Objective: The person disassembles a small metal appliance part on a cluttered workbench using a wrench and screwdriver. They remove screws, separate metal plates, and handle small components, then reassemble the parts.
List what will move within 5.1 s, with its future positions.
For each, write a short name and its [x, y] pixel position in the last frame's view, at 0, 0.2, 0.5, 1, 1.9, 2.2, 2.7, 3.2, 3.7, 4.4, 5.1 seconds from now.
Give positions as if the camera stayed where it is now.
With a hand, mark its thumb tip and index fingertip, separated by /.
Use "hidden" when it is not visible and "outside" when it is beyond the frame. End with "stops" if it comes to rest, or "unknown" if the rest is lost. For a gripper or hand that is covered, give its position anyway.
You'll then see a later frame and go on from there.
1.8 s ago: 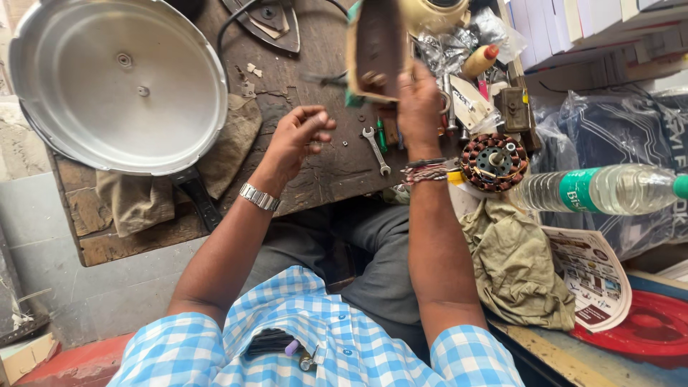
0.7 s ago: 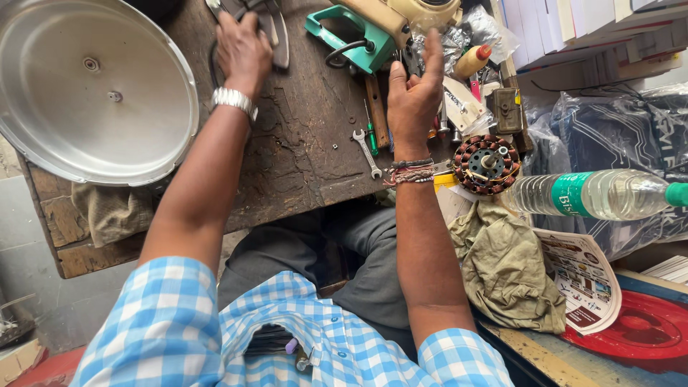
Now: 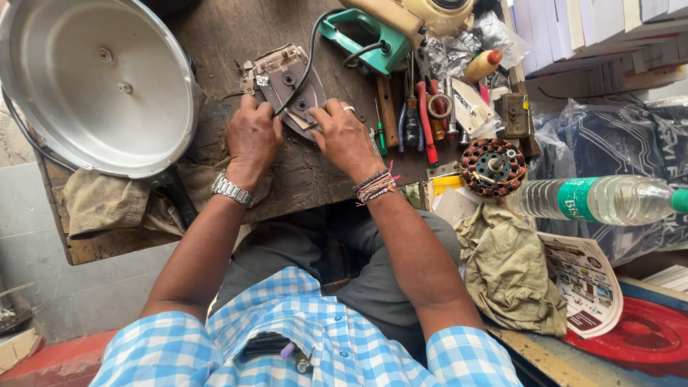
metal iron soleplate assembly: [288, 91] [293, 88] [294, 88] [298, 93] [329, 112] [328, 117] [322, 122] [316, 125] stops
small silver wrench: [374, 143] [374, 143] [374, 143] [374, 143] [374, 143] [374, 143] [380, 145] [353, 126] [344, 121] [349, 127] [349, 132]
black power cord: [304, 75] [273, 44] [239, 65] stops
left hand: [276, 117]/[265, 119] [253, 76]/[248, 74] [314, 103]/[274, 66] [329, 115]/[300, 71] [326, 155]/[299, 95] [314, 159]/[296, 98] [319, 151]/[295, 100] [320, 156]/[299, 110] [323, 156]/[300, 101] [340, 156]/[313, 91] [340, 156]/[318, 92]
right hand: [312, 135]/[311, 110] [309, 129]/[309, 100] [334, 110]/[337, 90] [365, 110]/[372, 96] [426, 109]/[435, 108] [406, 140]/[414, 135] [393, 158]/[401, 143] [367, 126]/[365, 122] [359, 120]/[358, 112] [357, 129]/[368, 132] [357, 136]/[368, 140]

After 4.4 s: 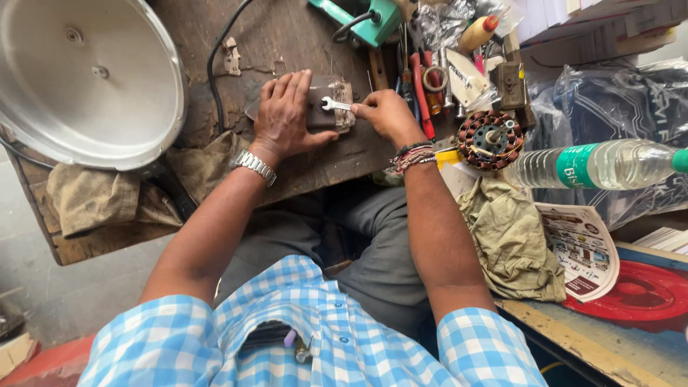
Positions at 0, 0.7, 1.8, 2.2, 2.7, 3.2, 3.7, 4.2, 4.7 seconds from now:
small silver wrench: [343, 106] [343, 112] [347, 94] [339, 110] [340, 93] [339, 97] [344, 99] [327, 82] [322, 124]
left hand: [334, 139]/[303, 72] [334, 139]/[308, 73] [336, 125]/[302, 64] [335, 122]/[303, 65] [335, 126]/[304, 67] [335, 125]/[303, 66] [336, 124]/[303, 65] [334, 125]/[303, 66] [310, 131]/[274, 71]
right hand: [350, 110]/[361, 113] [351, 117]/[362, 122] [359, 98]/[357, 102] [345, 114]/[344, 123] [348, 87]/[354, 89] [352, 93]/[353, 101] [356, 100]/[362, 111] [331, 80]/[337, 75] [319, 130]/[322, 143]

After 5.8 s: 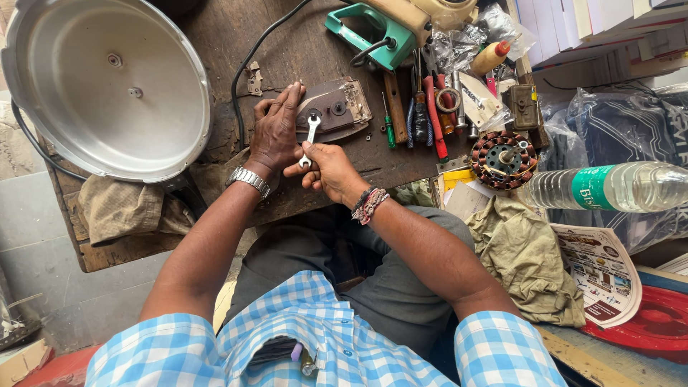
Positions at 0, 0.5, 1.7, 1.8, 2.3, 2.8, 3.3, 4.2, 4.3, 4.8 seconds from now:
small silver wrench: [310, 140] [334, 124] [319, 140] [320, 140] [318, 141] [321, 141] [322, 141] [320, 144] [318, 145] [318, 139]
left hand: [309, 143]/[296, 82] [321, 150]/[303, 88] [316, 152]/[305, 90] [316, 152]/[306, 94] [318, 154]/[312, 82] [316, 151]/[313, 95] [315, 151]/[312, 98] [314, 149]/[312, 99] [314, 149]/[312, 99] [319, 152]/[313, 98]
right hand: [308, 140]/[299, 154] [337, 132]/[337, 145] [315, 146]/[310, 161] [318, 148]/[315, 163] [315, 149]/[315, 165] [318, 147]/[315, 162] [315, 151]/[318, 164] [321, 149]/[314, 156] [316, 150]/[308, 157] [318, 144]/[311, 154]

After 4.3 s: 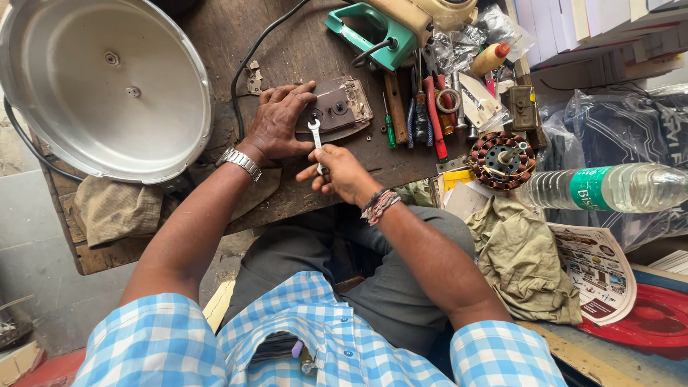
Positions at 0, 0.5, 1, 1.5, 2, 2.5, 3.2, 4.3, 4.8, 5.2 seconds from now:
small silver wrench: [318, 144] [316, 139] [330, 123] [310, 151] [319, 152] [335, 158] stops
small green screwdriver: [389, 127] [389, 127] [389, 127] [389, 127] [389, 127] [390, 117] [376, 127] [337, 136] [332, 135] [330, 135]
right hand: [316, 149]/[309, 156] [318, 143]/[311, 154] [342, 128]/[337, 140] [310, 153]/[303, 160] [320, 163]/[323, 173] [383, 131]/[398, 119] [383, 137]/[391, 129] [346, 143]/[345, 133] [341, 144]/[340, 131] [338, 143]/[338, 132]

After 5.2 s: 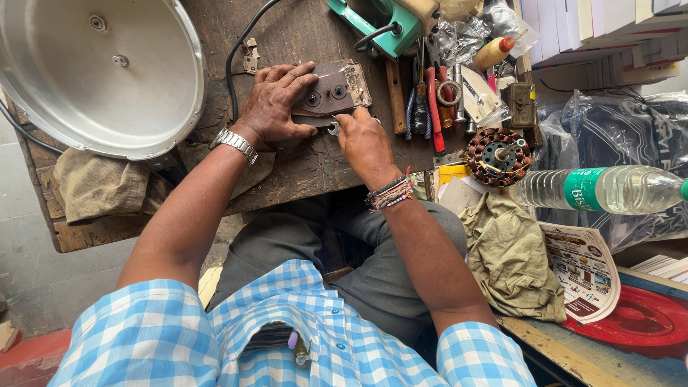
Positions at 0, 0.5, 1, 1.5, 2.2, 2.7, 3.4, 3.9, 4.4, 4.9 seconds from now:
small silver wrench: [338, 131] [338, 131] [338, 131] [338, 131] [338, 131] [338, 131] [338, 131] [338, 131] [347, 144] [348, 143]
small green screwdriver: [334, 117] [343, 123] [334, 117] [332, 117] [334, 117] [333, 116] [332, 116] [361, 134] hidden hidden
left hand: [313, 135]/[316, 77] [312, 136]/[315, 77] [314, 135]/[315, 77] [313, 134]/[314, 77] [312, 135]/[314, 77] [313, 135]/[314, 77] [311, 134]/[313, 76] [311, 134]/[313, 76] [312, 134]/[314, 76] [313, 113]/[313, 85]
right hand: [338, 129]/[338, 117] [347, 133]/[346, 124] [342, 128]/[340, 117] [339, 127]/[336, 116] [343, 127]/[339, 116] [341, 126]/[338, 117] [341, 126]/[338, 116] [360, 137]/[359, 130] [355, 150]/[360, 137] [348, 149]/[352, 139]

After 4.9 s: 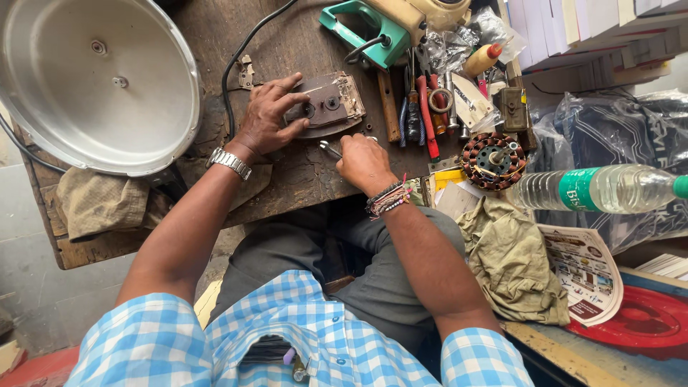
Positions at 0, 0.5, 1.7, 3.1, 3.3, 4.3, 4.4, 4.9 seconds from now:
small silver wrench: [337, 155] [334, 157] [309, 137] [370, 135] [383, 120] [356, 93] [350, 90] [342, 133]
small green screwdriver: hidden hidden hidden [285, 190] [325, 173] hidden hidden [378, 130]
left hand: [309, 125]/[307, 98] [306, 116]/[300, 112] [298, 134]/[285, 84] [289, 197]/[280, 172] [326, 181]/[326, 152] [312, 109]/[302, 102] [315, 108]/[302, 97] [315, 100]/[301, 97]
right hand: [345, 159]/[348, 149] [343, 162]/[346, 151] [305, 134]/[301, 140] [366, 139]/[376, 144] [376, 120]/[388, 128] [365, 121]/[370, 129] [355, 120]/[363, 129] [342, 151]/[349, 152]

